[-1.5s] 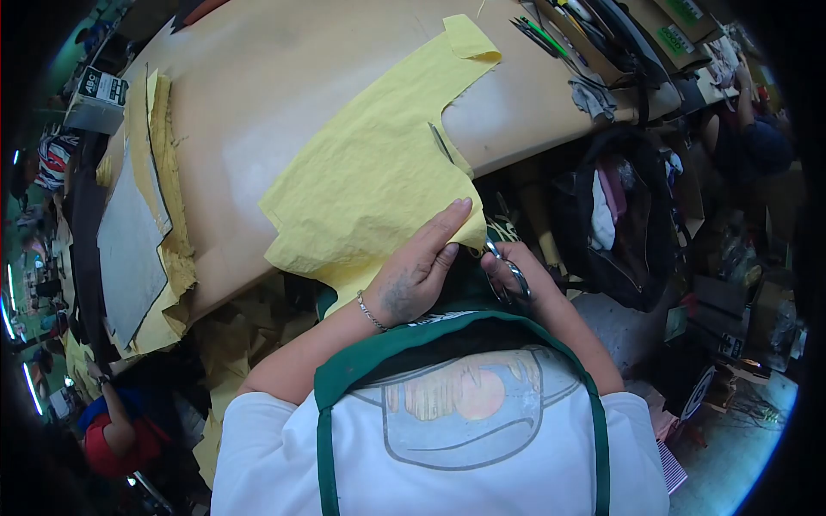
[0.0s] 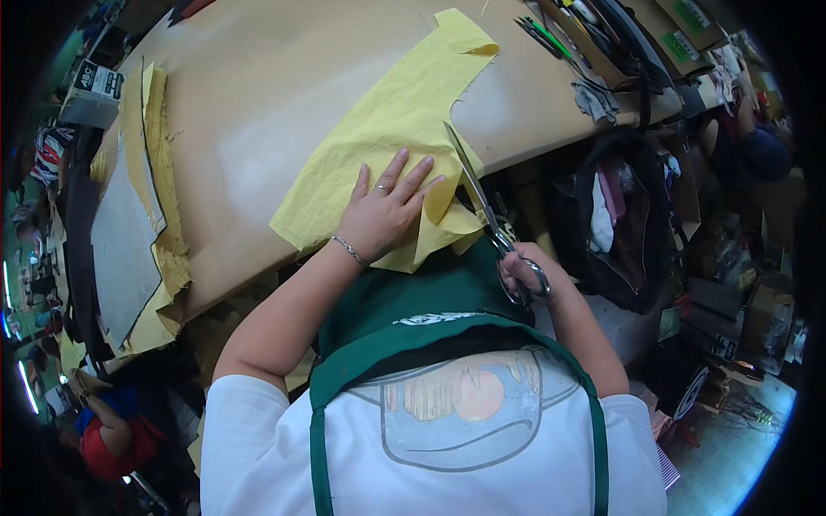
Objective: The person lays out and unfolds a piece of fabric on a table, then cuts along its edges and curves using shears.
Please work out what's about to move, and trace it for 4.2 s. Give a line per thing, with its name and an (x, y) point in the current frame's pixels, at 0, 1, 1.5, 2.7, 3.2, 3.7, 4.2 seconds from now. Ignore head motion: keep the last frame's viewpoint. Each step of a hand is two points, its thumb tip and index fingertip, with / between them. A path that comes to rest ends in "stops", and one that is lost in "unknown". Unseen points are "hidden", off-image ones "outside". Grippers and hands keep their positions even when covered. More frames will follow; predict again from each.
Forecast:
yellow fabric piece: (381, 144) (384, 142) (383, 143) (394, 143) (405, 141) (413, 143) (423, 158)
left hand: (409, 213)/(437, 181) (403, 210)/(425, 185) (404, 211)/(427, 185) (418, 212)/(446, 181) (434, 210)/(457, 181) (451, 212)/(464, 182) (457, 233)/(479, 202)
right hand: (508, 260)/(510, 277) (505, 244)/(508, 262) (490, 246)/(503, 261) (491, 256)/(505, 268) (488, 257)/(503, 274) (487, 262)/(500, 277) (496, 246)/(495, 268)

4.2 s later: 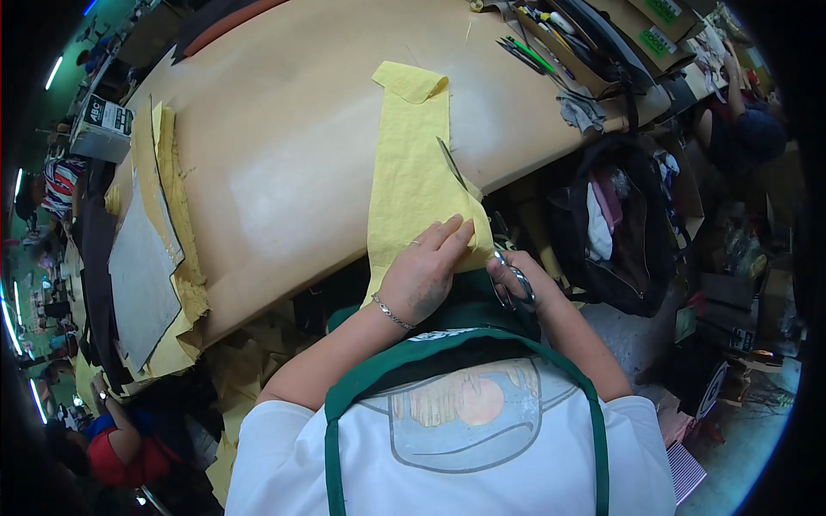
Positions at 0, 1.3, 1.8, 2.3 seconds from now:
yellow fabric piece: (416, 188) (422, 190) (425, 187) (406, 151)
large metal shears: (497, 252) (499, 260) (505, 261) (480, 206)
left hand: (452, 255)/(469, 224) (461, 247)/(474, 219) (456, 250)/(473, 223) (419, 211)/(437, 168)
right hand: (489, 264)/(494, 285) (481, 273)/(497, 288) (481, 266)/(496, 282) (474, 227)/(494, 249)

